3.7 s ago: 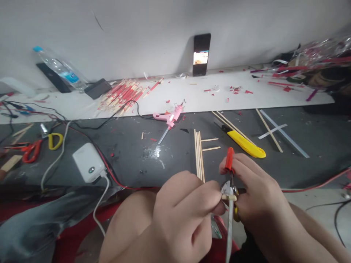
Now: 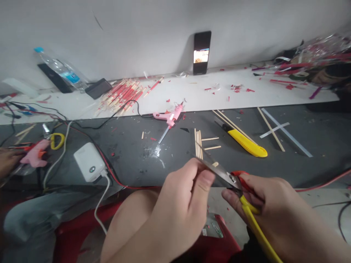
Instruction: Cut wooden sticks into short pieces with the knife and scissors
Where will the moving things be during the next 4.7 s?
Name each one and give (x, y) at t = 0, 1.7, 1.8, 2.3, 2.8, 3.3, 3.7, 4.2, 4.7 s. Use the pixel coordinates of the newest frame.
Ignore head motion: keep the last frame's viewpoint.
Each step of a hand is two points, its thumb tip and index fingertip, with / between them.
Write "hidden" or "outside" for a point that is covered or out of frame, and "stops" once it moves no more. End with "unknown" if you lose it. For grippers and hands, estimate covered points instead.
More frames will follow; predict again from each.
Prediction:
scissors with red and yellow handles: (239, 190) hidden (240, 190) (244, 191) (310, 139) (304, 132) stops
yellow utility knife: (244, 140) (244, 140) (244, 140) (244, 140) (244, 140) (244, 139) (266, 150) (258, 185) (250, 190)
wooden stick: (213, 167) (212, 175) (213, 168) (208, 171) (215, 155) (223, 164) (228, 164) (227, 167) (225, 167)
left hand: (212, 173)/(210, 188) (212, 179)/(207, 197) (211, 172)/(211, 187) (205, 157)/(201, 176) (212, 158)/(212, 160) (216, 164)/(214, 169) (226, 166)/(221, 172) (224, 168)/(220, 175) (224, 169)/(220, 176)

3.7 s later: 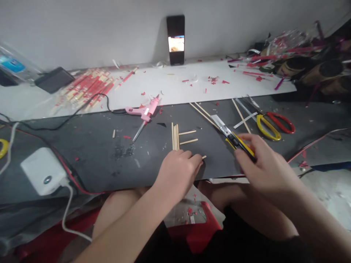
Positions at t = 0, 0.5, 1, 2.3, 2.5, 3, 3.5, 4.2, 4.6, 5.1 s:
yellow utility knife: (235, 141) (228, 175) (221, 181) stops
right hand: (235, 152)/(233, 142) (230, 188)/(226, 178) (224, 191)/(218, 177) (225, 191)/(218, 178) (225, 191)/(218, 178) (225, 192)/(218, 179) stops

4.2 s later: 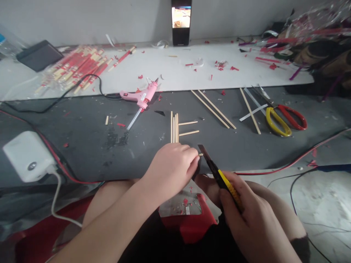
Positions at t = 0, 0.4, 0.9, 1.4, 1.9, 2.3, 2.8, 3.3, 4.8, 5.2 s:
left hand: (197, 156)/(194, 165) (196, 157)/(194, 164) (196, 157)/(194, 165) (196, 157)/(194, 164) (196, 157)/(192, 166) (194, 156)/(191, 166) (190, 156)/(194, 165) (190, 160)/(194, 167) (186, 161)/(193, 164) (186, 160)/(191, 164)
right hand: (227, 189)/(220, 175) (227, 189)/(220, 175) (226, 189)/(220, 176) (225, 189)/(218, 175) (218, 187)/(216, 181) (220, 184)/(217, 184) (214, 188)/(214, 184) (213, 186)/(213, 182) (214, 189)/(215, 186) (217, 192)/(215, 186)

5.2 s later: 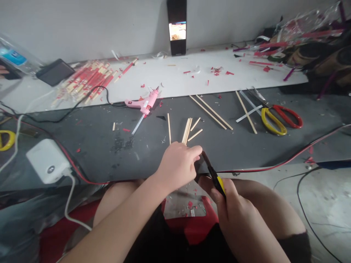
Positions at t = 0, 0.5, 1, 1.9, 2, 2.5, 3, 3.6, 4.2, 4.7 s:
yellow utility knife: (217, 180) (214, 176) (216, 179) (214, 174) (214, 174) (215, 171) (211, 165) (205, 159) (206, 160) (207, 162)
left hand: (186, 160)/(190, 164) (189, 159)/(190, 163) (195, 156)/(192, 165) (196, 155)/(195, 163) (196, 155)/(195, 163) (198, 153)/(196, 161) (197, 154)/(194, 160) (194, 157)/(195, 163) stops
right hand: (217, 189)/(215, 185) (214, 184)/(214, 181) (215, 185)/(208, 180) (213, 181)/(213, 186) (212, 181)/(213, 186) (209, 176)/(210, 179) unknown

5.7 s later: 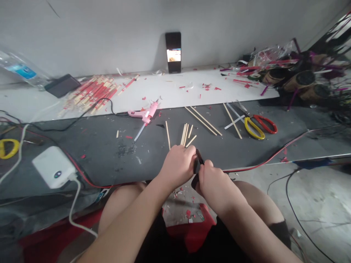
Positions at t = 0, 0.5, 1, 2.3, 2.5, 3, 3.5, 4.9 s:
right hand: (204, 174)/(204, 176) (207, 174)/(204, 177) (205, 172)/(206, 177) (209, 176)/(203, 176) (208, 175)/(204, 176) (211, 175)/(204, 176) (205, 173)/(206, 178) (206, 173)/(204, 175)

